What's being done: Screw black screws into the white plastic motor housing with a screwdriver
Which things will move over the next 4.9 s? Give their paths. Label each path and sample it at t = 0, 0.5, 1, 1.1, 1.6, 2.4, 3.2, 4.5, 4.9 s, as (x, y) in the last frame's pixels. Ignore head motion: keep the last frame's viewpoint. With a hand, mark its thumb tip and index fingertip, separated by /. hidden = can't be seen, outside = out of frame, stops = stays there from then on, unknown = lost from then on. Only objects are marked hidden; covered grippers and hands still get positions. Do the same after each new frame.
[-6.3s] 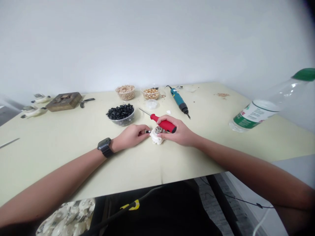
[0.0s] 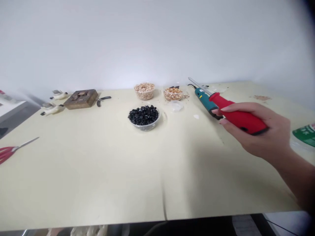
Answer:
red-handled screwdriver: (231, 111) (254, 93) (235, 108) (229, 110) (206, 120) (204, 122) (206, 121) stops
white plastic motor housing: hidden hidden (175, 131) (174, 134) (174, 149) stops
right hand: (220, 121)/(223, 113) (248, 110)/(256, 104) (232, 117)/(237, 101) (225, 118)/(230, 106) (208, 127)/(207, 121) (207, 128)/(212, 121) (209, 127)/(215, 120) stops

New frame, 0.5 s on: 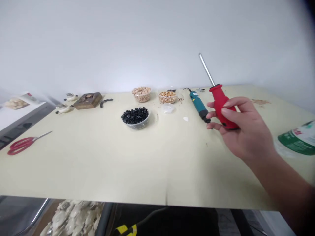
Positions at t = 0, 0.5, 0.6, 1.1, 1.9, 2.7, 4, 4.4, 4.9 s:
red-handled screwdriver: (220, 98) (209, 112) (204, 113) (187, 122) stops
white plastic motor housing: hidden (149, 129) (151, 133) (155, 146) stops
right hand: (216, 113)/(223, 108) (204, 119)/(213, 105) (198, 120)/(207, 110) (187, 128)/(190, 123) (187, 129)/(194, 123) (188, 128)/(196, 122) stops

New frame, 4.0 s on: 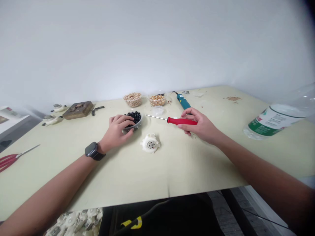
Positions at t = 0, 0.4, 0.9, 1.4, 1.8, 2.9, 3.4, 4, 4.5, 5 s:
red-handled screwdriver: (176, 121) (176, 121) (176, 121) (176, 121) (176, 122) (174, 127) (173, 130) (179, 128) (190, 128) (188, 130)
black screw: hidden hidden hidden hidden (120, 126) (134, 125) (134, 126) (139, 124) (150, 123) (149, 125)
left hand: (133, 129)/(134, 127) (125, 129)/(129, 126) (126, 127)/(127, 127) (123, 129)/(130, 125) (123, 126)/(128, 127) (138, 128)/(135, 124) (139, 129)/(135, 125) (144, 126)/(140, 123) (154, 126)/(154, 123) (151, 126)/(153, 125)
right hand: (177, 125)/(183, 118) (177, 125)/(184, 118) (177, 125)/(184, 118) (176, 125)/(184, 118) (177, 126)/(183, 118) (175, 133)/(173, 127) (176, 136)/(172, 131) (181, 133)/(177, 129) (192, 129)/(187, 133) (190, 131)/(186, 135)

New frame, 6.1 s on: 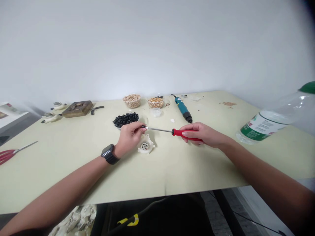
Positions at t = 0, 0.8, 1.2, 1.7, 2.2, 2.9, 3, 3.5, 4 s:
left hand: (143, 128)/(145, 131) (147, 128)/(143, 134) (147, 127)/(144, 133) (147, 128)/(145, 134) (149, 128)/(145, 135) (151, 130)/(147, 137) (151, 129)/(148, 137) (154, 131)/(151, 139) (151, 128)/(147, 135)
right hand: (181, 134)/(182, 139) (179, 137)/(179, 134) (180, 136)/(177, 131) (181, 136)/(180, 130) (181, 135)/(179, 130) (182, 135)/(181, 131) (182, 135)/(181, 132) (181, 136)/(181, 132) (182, 136)/(184, 132)

